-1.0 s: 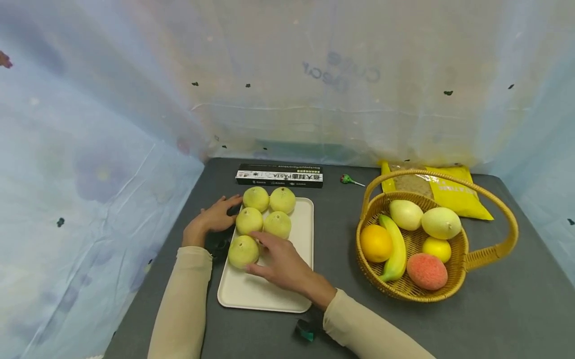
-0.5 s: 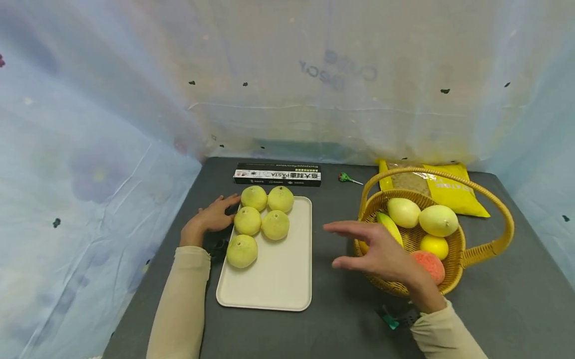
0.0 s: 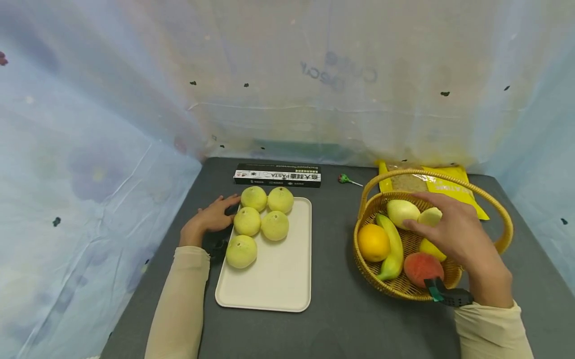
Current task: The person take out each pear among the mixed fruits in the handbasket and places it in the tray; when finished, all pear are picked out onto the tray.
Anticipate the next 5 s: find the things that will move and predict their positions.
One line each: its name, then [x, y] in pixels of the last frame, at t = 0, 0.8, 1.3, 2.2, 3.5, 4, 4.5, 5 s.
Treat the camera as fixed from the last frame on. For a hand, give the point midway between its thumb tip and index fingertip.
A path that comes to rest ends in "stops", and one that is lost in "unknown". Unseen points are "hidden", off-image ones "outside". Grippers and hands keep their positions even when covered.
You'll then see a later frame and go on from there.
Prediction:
pale green pear: [433, 218] [432, 222] [414, 235] [410, 231] [313, 243] [283, 252] [275, 255] [273, 252]
right hand: [404, 210] [425, 219] [404, 233] [403, 228] [307, 243] [277, 252] [267, 256] [272, 253]

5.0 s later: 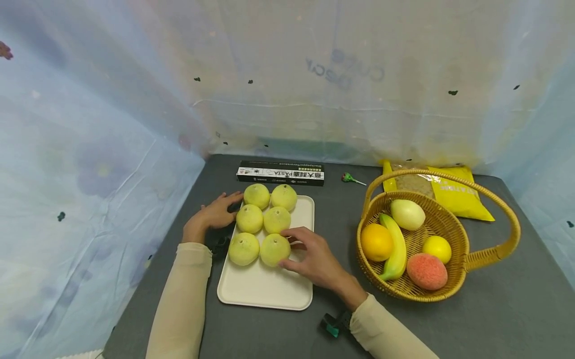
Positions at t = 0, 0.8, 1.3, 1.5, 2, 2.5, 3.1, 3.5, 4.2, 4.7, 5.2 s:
pale green pear: [408, 213] [408, 213] [408, 213] [408, 213] [406, 214] [408, 214] [391, 231] [349, 249] [267, 285] [253, 289] hidden
right hand: [274, 251] [335, 235] [395, 200] [396, 202] [396, 210] [399, 211] [383, 227] [343, 247] [259, 288] [245, 293] unknown

